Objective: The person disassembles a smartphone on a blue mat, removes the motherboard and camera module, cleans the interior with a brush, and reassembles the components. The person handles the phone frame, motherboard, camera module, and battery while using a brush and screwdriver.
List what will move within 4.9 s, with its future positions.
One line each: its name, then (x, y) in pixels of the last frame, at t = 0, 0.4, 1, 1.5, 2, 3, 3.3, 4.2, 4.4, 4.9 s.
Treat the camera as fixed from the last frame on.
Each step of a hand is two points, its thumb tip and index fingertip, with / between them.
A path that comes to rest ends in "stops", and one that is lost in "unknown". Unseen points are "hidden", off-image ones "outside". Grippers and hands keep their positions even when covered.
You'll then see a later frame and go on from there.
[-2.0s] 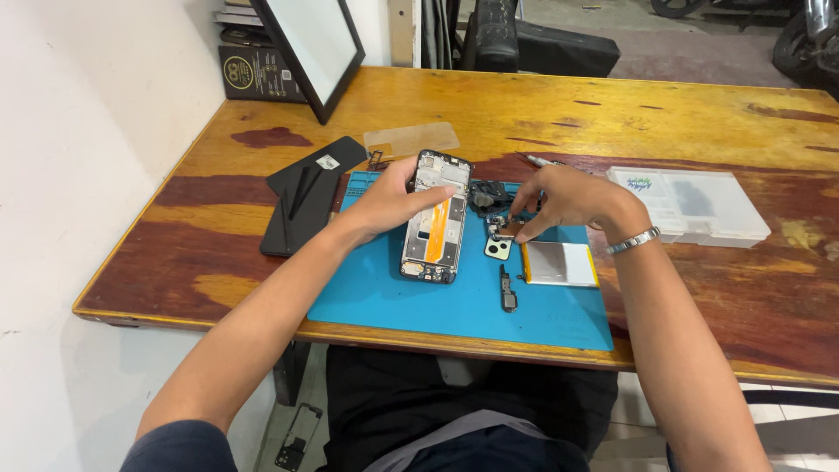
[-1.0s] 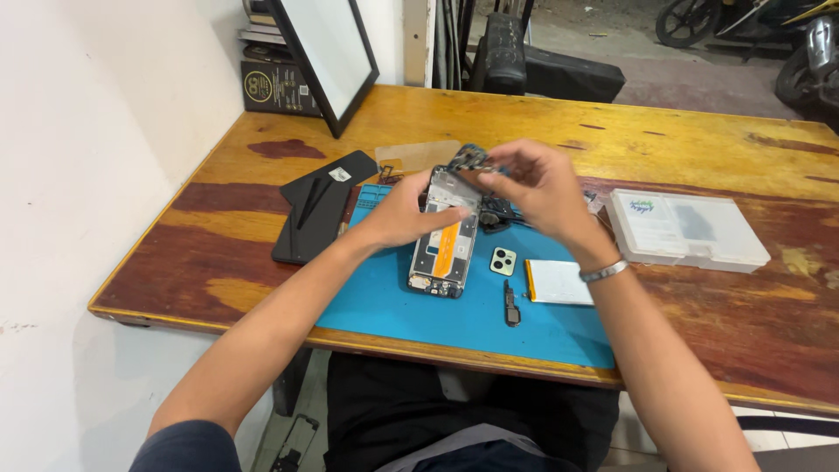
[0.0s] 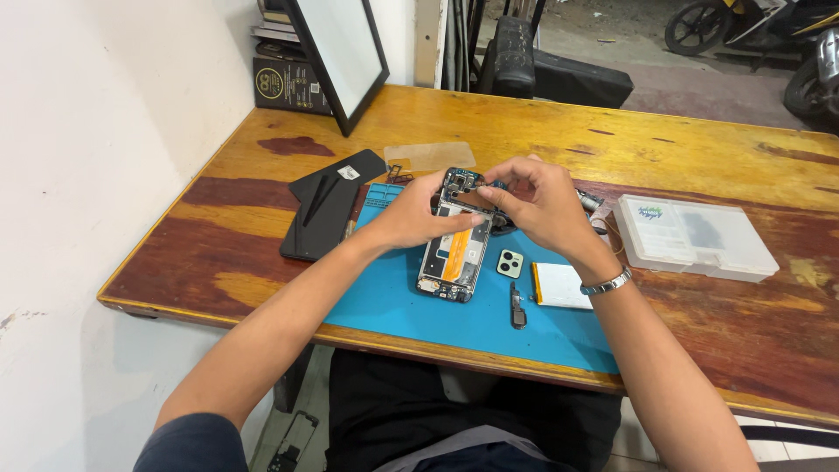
left hand: (478, 225)/(476, 198) (479, 225)/(475, 199) (477, 223)/(474, 198) (458, 174)/(471, 194) (447, 165)/(465, 196) (448, 167)/(467, 204) (448, 165)/(465, 200) (446, 167)/(452, 201) stops
right hand: (484, 194)/(486, 185) (481, 196)/(487, 186) (475, 202)/(480, 173) (472, 205)/(478, 169) (474, 214)/(477, 172) (480, 228)/(480, 191) (485, 228)/(487, 176) (481, 226)/(482, 180) (478, 225)/(482, 180) (483, 226)/(489, 186)

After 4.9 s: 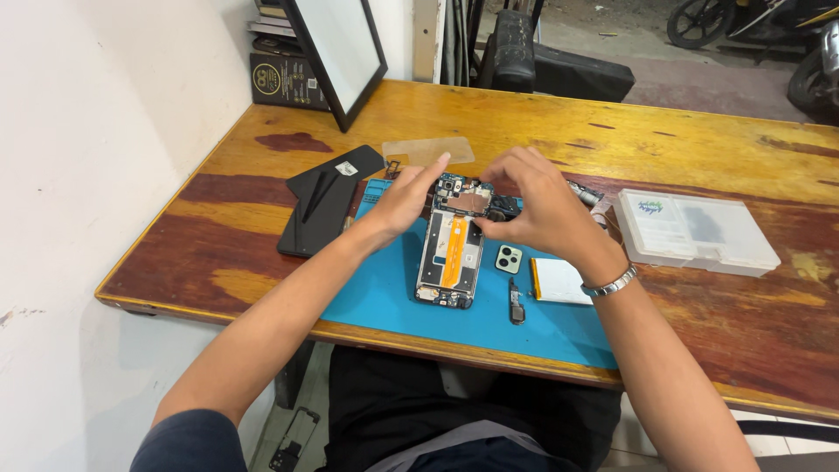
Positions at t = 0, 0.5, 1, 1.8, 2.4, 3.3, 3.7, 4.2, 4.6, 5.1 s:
open smartphone frame with orange ribbon cable: (452, 243) (452, 242) (451, 242) (450, 240) (451, 231) (457, 220) (460, 221) (485, 216) stops
phone motherboard with copper shield: (463, 195) (463, 195) (461, 195) (459, 194) (456, 187) (460, 175) (464, 175) (480, 170) stops
left hand: (445, 158)/(450, 197) (444, 157)/(453, 199) (441, 155)/(458, 195) (443, 162)/(456, 191) (469, 205)/(470, 188) (464, 181)/(470, 178) (468, 185)/(470, 182) (469, 189)/(480, 160) (470, 192)/(477, 160) (447, 155)/(470, 182)
right hand: (482, 222)/(488, 182) (483, 225)/(487, 183) (481, 221)/(484, 181) (482, 222)/(484, 203) (482, 213)/(485, 192) (478, 188)/(494, 205) (481, 187)/(498, 208) (502, 169)/(505, 189) (494, 173)/(504, 190) (494, 173)/(500, 189)

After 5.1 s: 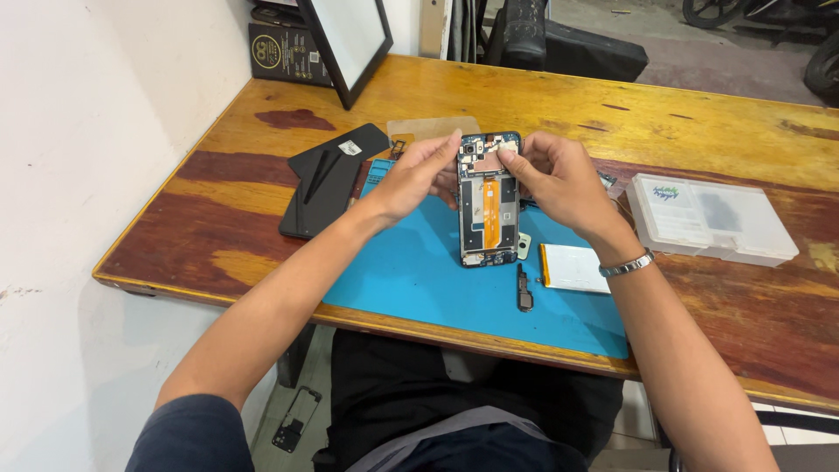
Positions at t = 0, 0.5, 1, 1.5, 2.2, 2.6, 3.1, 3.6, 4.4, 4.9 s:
open smartphone frame with orange ribbon cable: (489, 199) (491, 200) (491, 197) (493, 195) (478, 195) (481, 193) (472, 209) (476, 204) (493, 189) (488, 192)
left hand: (454, 135)/(477, 165) (459, 143)/(481, 163) (474, 170)/(490, 148) (476, 162)/(492, 145) (475, 163)/(476, 145) (460, 135)/(478, 149) (458, 132)/(478, 162) (453, 133)/(472, 154) (469, 166)/(484, 127) (473, 180)/(480, 121)
right hand: (503, 155)/(508, 172) (497, 165)/(505, 171) (499, 159)/(503, 165) (504, 154)/(501, 159) (497, 158)/(501, 169) (500, 153)/(494, 161) (484, 184)/(493, 143) (490, 179)/(500, 136) (512, 146)/(511, 145) (501, 179)/(513, 117)

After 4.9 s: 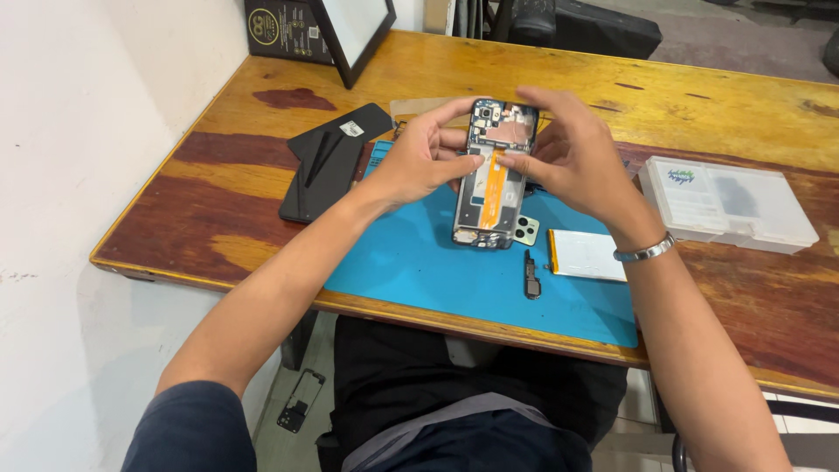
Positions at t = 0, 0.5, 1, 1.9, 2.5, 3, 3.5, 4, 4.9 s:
open smartphone frame with orange ribbon cable: (494, 176) (486, 183) (479, 188) (484, 182) (486, 167) (491, 166) (489, 171) (473, 179) (458, 183)
phone motherboard with copper shield: (502, 125) (501, 122) (498, 129) (495, 131) (490, 116) (495, 118) (494, 123) (477, 129) (459, 132)
left hand: (479, 163)/(487, 100) (475, 158)/(482, 104) (479, 150)/(486, 118) (483, 150)/(493, 124) (479, 140)/(483, 111) (485, 156)/(486, 107) (480, 129)/(488, 115) (475, 127)/(472, 126) (476, 128)/(459, 127)
right hand: (508, 162)/(522, 96) (519, 139)/(522, 111) (513, 144)/(512, 124) (502, 158)/(511, 115) (516, 131)/(516, 117) (517, 129)/(518, 123) (513, 133)/(518, 130) (512, 134)/(501, 129) (500, 156)/(484, 146)

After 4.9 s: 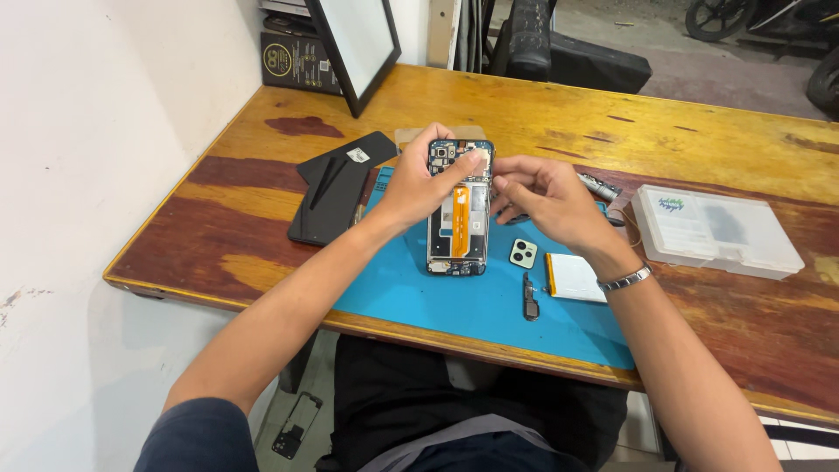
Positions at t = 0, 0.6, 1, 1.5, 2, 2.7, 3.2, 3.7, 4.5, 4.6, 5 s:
right hand: (499, 182)/(483, 172) (493, 193)/(482, 174) (492, 192)/(481, 176) (492, 186)/(480, 177) (496, 181)/(482, 179) (494, 183)/(485, 184) stops

